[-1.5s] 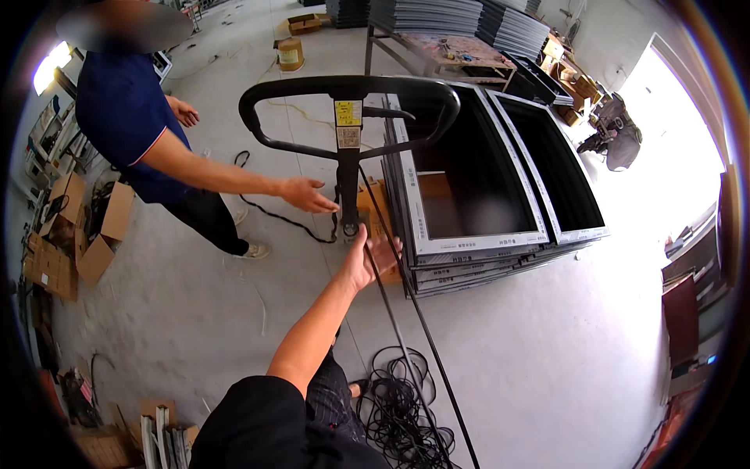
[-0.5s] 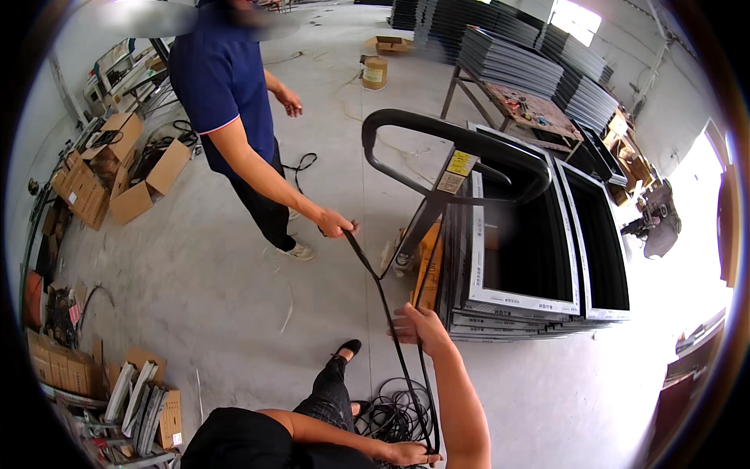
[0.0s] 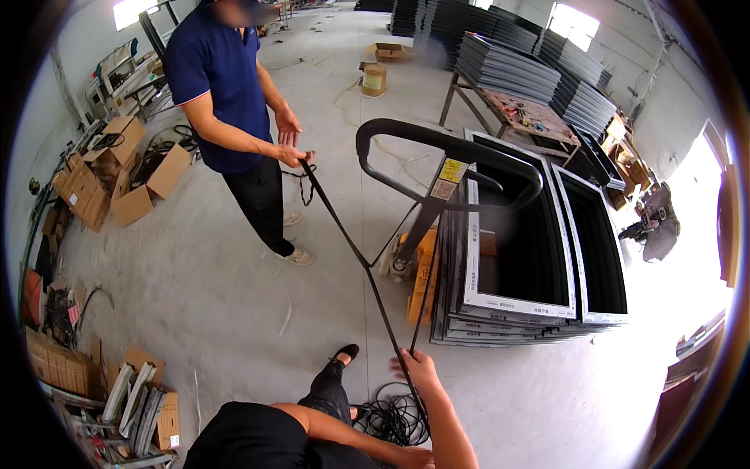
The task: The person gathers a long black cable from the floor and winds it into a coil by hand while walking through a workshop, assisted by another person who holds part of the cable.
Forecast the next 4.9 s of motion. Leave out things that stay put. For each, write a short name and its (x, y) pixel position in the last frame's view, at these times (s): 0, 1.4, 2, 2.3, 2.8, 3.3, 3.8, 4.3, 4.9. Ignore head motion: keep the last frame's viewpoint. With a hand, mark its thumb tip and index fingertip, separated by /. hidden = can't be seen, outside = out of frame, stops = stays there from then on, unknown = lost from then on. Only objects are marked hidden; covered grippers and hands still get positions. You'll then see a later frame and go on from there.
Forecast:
long black cable: (396, 419) (407, 429) (407, 433) (399, 419) (396, 434) (405, 439) (409, 443) (402, 439) (394, 421)
left hand: outside (439, 260)/(452, 272) (432, 373)/(432, 394) (432, 443)/(424, 453) (411, 416)/(420, 404) (410, 253)/(425, 267) (427, 260)/(440, 272) (383, 339)/(385, 357) (395, 450)/(391, 446)
right hand: (404, 350)/(397, 352) outside outside (432, 342)/(425, 345) (447, 403)/(437, 411) outside outside (439, 424)/(448, 420) (434, 361)/(419, 365)

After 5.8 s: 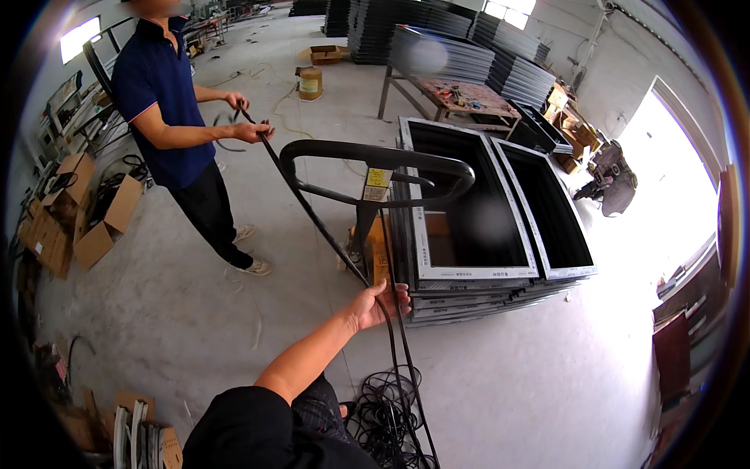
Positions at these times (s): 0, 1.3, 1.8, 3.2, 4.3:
long black cable: (391, 413) (389, 420) (386, 432) outside outside
left hand: (386, 282)/(406, 291) (313, 379)/(319, 391) (207, 416)/(208, 420) outside unknown

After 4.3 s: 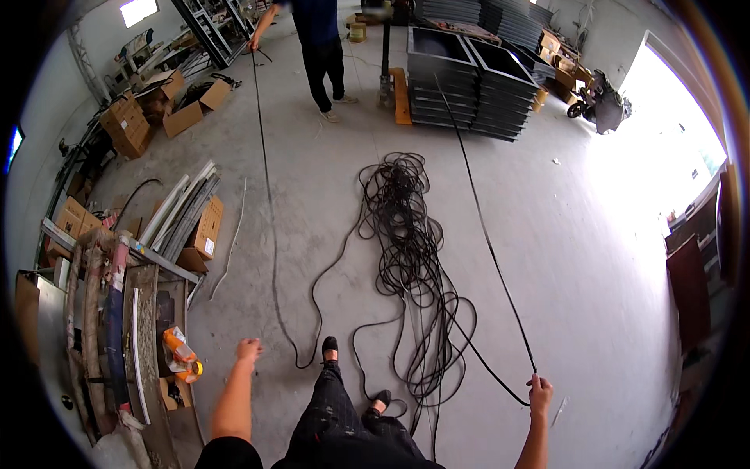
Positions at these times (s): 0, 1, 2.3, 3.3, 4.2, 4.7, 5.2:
long black cable: (407, 244) (410, 219) (547, 178) (544, 140) (602, 182) (637, 198) (639, 185)
left hand: (258, 340)/(258, 343) (313, 231)/(320, 233) (496, 109)/(496, 117) (582, 148)/(582, 155) (635, 267)/(634, 267) (675, 262)/(674, 261) (675, 285)/(675, 282)
right hand: (536, 374)/(529, 386) (494, 383)/(491, 386) (635, 288)/(633, 292) (573, 120)/(572, 123) (600, 168)/(599, 169) (593, 171)/(596, 179) (613, 161)/(613, 165)

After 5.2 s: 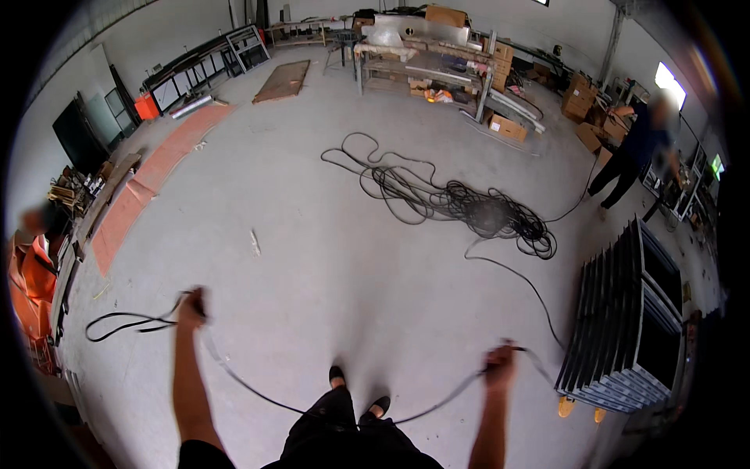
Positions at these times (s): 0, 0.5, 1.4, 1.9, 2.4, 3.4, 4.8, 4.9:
long black cable: (459, 204) (414, 220) (375, 229) (379, 231) (400, 225) (384, 227) (405, 232) (404, 233)
left hand: (195, 293)/(196, 300) (274, 375)/(265, 384) (203, 350)/(209, 353) (160, 354)/(159, 362) (178, 339)/(180, 344) (140, 347)/(143, 354) (176, 342)/(176, 348) (203, 344)/(205, 348)
right hand: (514, 349)/(504, 348) (435, 322)/(414, 328) (295, 382)/(292, 380) (463, 341)/(448, 341) (320, 366)/(313, 368) (489, 341)/(480, 348) (383, 366)/(379, 364) (298, 376)/(298, 373)

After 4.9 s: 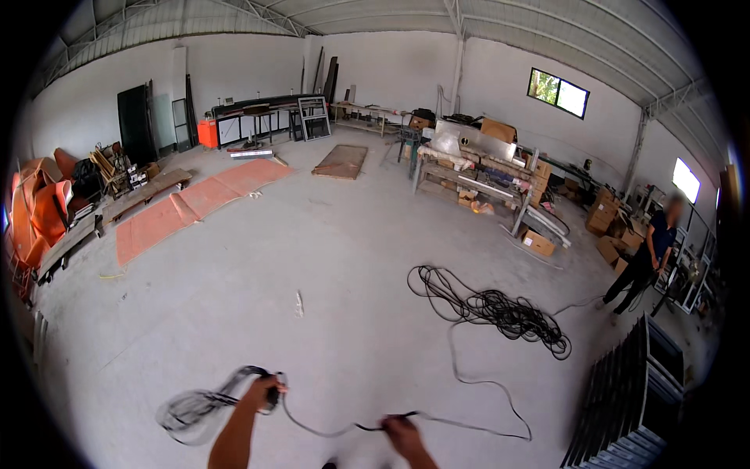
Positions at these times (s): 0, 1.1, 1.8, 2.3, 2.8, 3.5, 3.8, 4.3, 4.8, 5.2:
left hand: (274, 378)/(275, 383) (250, 375)/(250, 379) (238, 373)/(238, 374) (281, 384)/(284, 387) (325, 395)/(321, 402) (315, 389)/(318, 392) (367, 400)/(365, 413) (212, 361)/(209, 367) (355, 397)/(358, 396) (310, 390)/(307, 396)
right hand: (382, 420)/(379, 418) (517, 421)/(512, 419) (557, 412)/(549, 412) (438, 413)/(434, 420) (498, 385)/(478, 388) (391, 428)/(390, 426) (397, 375)/(386, 375) (602, 411)/(596, 412) (366, 403)/(366, 395) (495, 375)/(480, 375)

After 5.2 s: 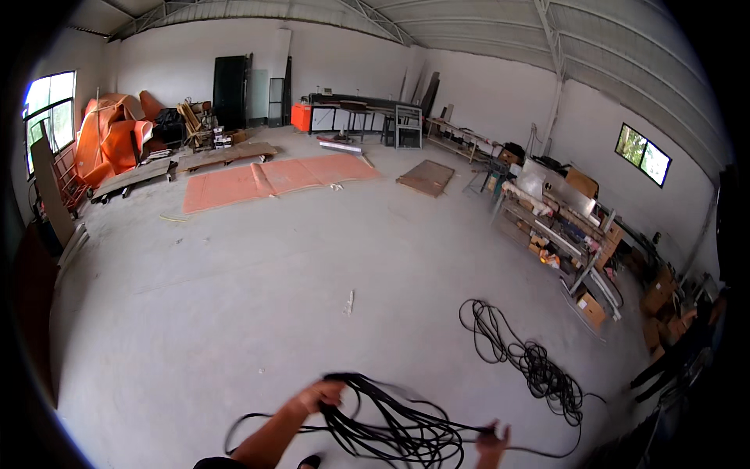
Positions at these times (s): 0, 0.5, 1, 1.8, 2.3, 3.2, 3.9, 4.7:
long black cable: (534, 363) (545, 359) (565, 370) (559, 368) (565, 371) (559, 368) (567, 372) (571, 367)
left hand: (340, 384)/(334, 389) (278, 352)/(279, 355) (382, 421)/(379, 435) (309, 359)/(305, 363) (404, 441)/(395, 442) (351, 386)/(351, 390) (417, 416)/(417, 421) (286, 416)/(304, 416)
right hand: (512, 425)/(498, 421) outside (416, 415)/(411, 409) outside (432, 414)/(426, 411) outside/(433, 467) (467, 430)/(457, 426) (413, 433)/(406, 445)

